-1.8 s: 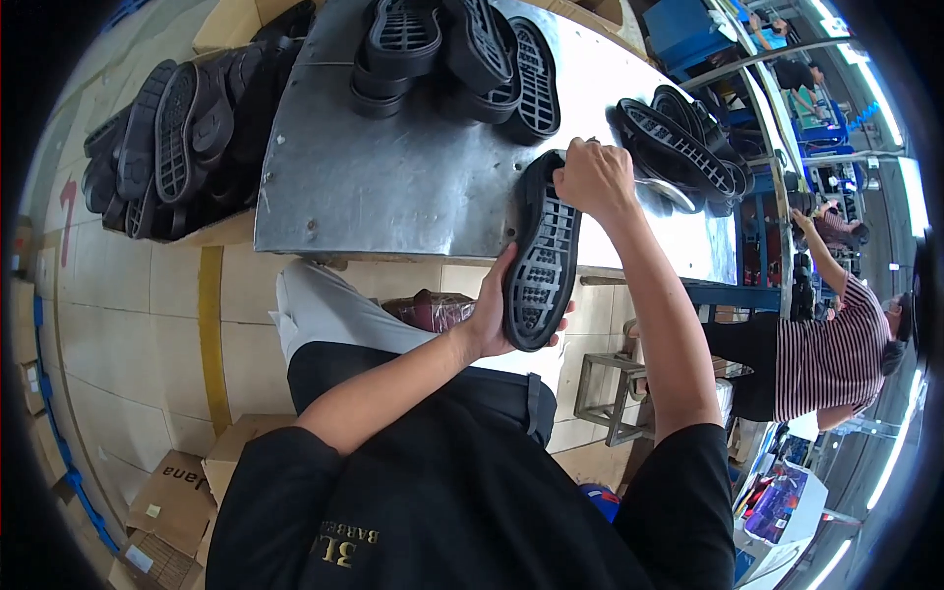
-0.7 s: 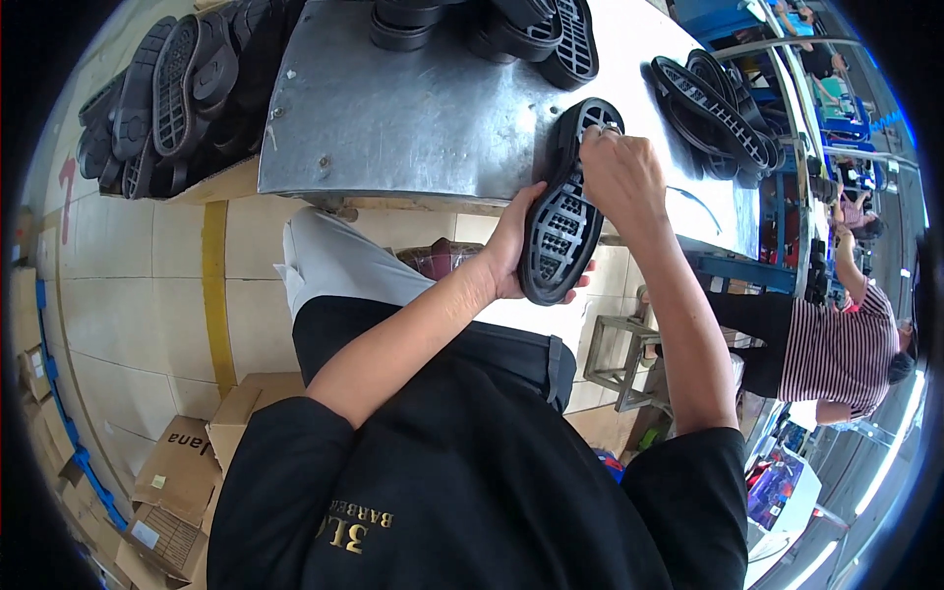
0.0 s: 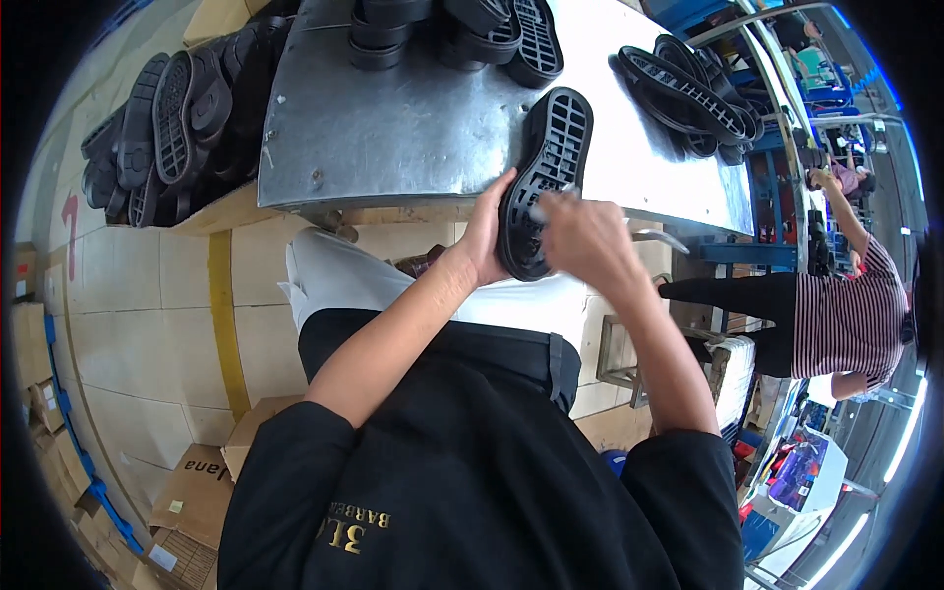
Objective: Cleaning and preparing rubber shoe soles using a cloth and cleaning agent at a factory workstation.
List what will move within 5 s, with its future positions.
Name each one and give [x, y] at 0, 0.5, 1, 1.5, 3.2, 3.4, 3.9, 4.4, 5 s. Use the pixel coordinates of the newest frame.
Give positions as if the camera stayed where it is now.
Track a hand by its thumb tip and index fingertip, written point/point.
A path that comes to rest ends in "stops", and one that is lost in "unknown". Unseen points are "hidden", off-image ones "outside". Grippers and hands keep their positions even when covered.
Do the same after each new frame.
black rubber shoe sole: [547, 180] [550, 181] [542, 183] [538, 178] [551, 17] stops
black rubber shoe sole: [683, 91] [683, 91] [683, 91] [683, 91] [655, 106] [629, 126] [571, 155] [548, 217] [549, 221]
small white cloth: [537, 212] [526, 195] [537, 197] [519, 256] hidden hidden [619, 206] [595, 153] [563, 122]
shiny metal hand tool: [649, 236] [639, 231] [650, 219] [641, 232] [731, 185] hidden hidden hidden [653, 152]
left hand: [509, 167]/[562, 192] [515, 170]/[564, 194] [512, 173]/[561, 206] [507, 163]/[551, 178] [420, 128]/[412, 130] [438, 134]/[428, 130] [533, 247]/[526, 251] [515, 226]/[568, 260] [518, 222]/[571, 244]
right hand: [551, 225]/[552, 213] [540, 205]/[546, 204] [556, 215]/[551, 205] [538, 261]/[531, 253] [668, 149]/[698, 137] [653, 184]/[669, 146] [584, 212]/[616, 197] [600, 163]/[600, 167] [576, 129]/[576, 132]

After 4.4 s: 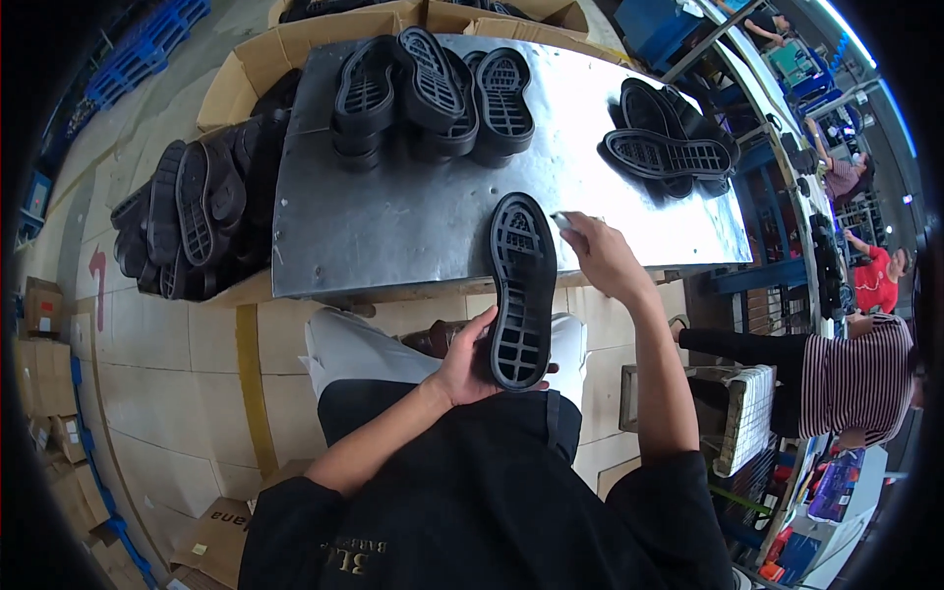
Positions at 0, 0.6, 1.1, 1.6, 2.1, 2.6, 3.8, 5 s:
black rubber shoe sole: [521, 289] [526, 292] [519, 298] [507, 291] [499, 260] [502, 259] [498, 252] [561, 206]
small white cloth: [561, 220] [528, 195] [514, 204] [501, 266] [497, 184] [495, 240] [477, 333] [578, 211]
shiny metal hand tool: hidden [615, 207] [611, 221] [614, 268] [600, 187] [603, 264] [599, 334] [649, 275]
left hand: [491, 302]/[545, 325] [494, 297]/[547, 310] [487, 293]/[537, 311] [473, 287]/[522, 303] [457, 272]/[509, 284] [459, 278]/[503, 283] [464, 269]/[507, 275] [500, 240]/[468, 179]
right hand: [565, 229]/[568, 232] [541, 199]/[542, 202] [530, 211]/[532, 213] [509, 269]/[514, 264] [502, 189]/[508, 179] [512, 252]/[510, 241] [492, 334]/[486, 312] [574, 216]/[582, 206]

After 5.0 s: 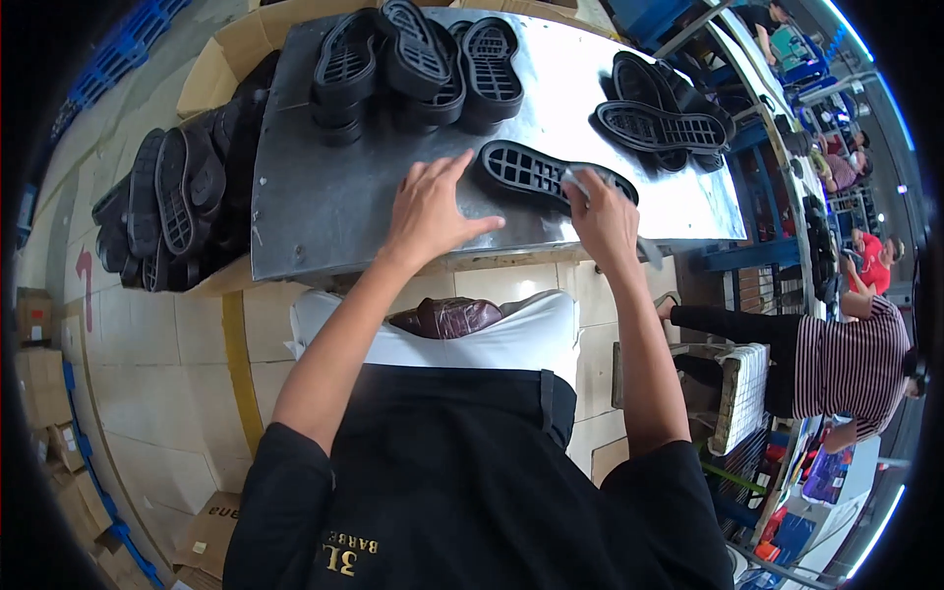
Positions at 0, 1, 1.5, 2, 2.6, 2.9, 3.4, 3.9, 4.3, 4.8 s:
black rubber shoe sole: [555, 177] [561, 203] [576, 198] [573, 220] [578, 225] [578, 222] [570, 218] [557, 178] stops
small white cloth: [572, 181] [574, 185] [590, 184] [563, 151] [545, 144] [553, 175] [599, 175] [584, 127] [577, 113] [546, 156]
shiny metal hand tool: [646, 248] [659, 227] [656, 210] [652, 193] [643, 169] [654, 183] [661, 169] [668, 157] [657, 134] [639, 187]
left hand: [491, 211]/[456, 148] [506, 215]/[514, 149] [555, 183]/[511, 119] [569, 215]/[522, 127] [568, 227]/[531, 137] [563, 225]/[524, 131] [580, 167]/[545, 107] [556, 256]/[527, 149] [548, 252]/[507, 169] [553, 254]/[516, 169]
right hand: [568, 186]/[577, 177] [565, 192]/[573, 179] [580, 192]/[597, 175] [564, 162]/[574, 146] [549, 149]/[562, 147] [554, 177]/[566, 172] [599, 178]/[604, 190] [586, 133]/[596, 139] [586, 128]/[587, 126] [554, 164]/[557, 165]

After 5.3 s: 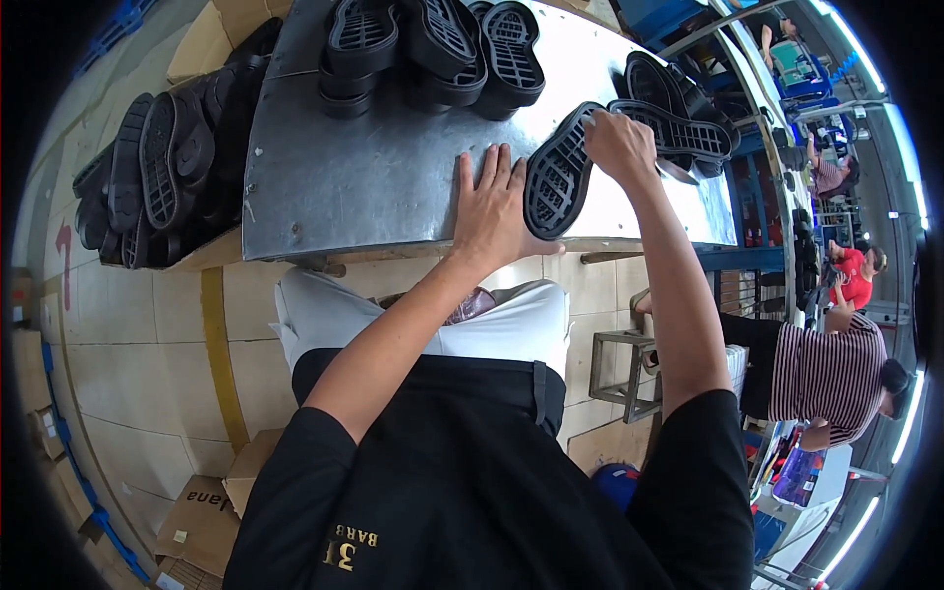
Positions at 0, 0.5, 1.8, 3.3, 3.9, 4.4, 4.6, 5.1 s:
black rubber shoe sole: [562, 170] [561, 170] [580, 192] [591, 193] [506, 34] [513, 30] stops
black rubber shoe sole: [674, 133] [674, 133] [674, 133] [674, 133] [674, 133] [650, 133] [653, 140] [557, 168]
small white cloth: [588, 122] [575, 142] [563, 180] [646, 234] [513, 52] [656, 133] [656, 136] [569, 163]
shiny metal hand tool: [668, 168] [651, 210] [656, 226] [710, 271] [604, 124] hidden hidden hidden
left hand: [557, 251]/[516, 157] [548, 243]/[513, 159] [528, 242]/[520, 160] [499, 207]/[494, 166] [458, 203]/[456, 169] [458, 202]/[456, 173] [459, 200]/[456, 173] [549, 267]/[512, 166]
right hand: [590, 129]/[598, 132] [575, 142]/[583, 150] [562, 183]/[571, 185] [627, 257]/[647, 222] [483, 55]/[530, 72] [663, 145]/[666, 125] [656, 160]/[669, 138] [552, 160]/[574, 168]

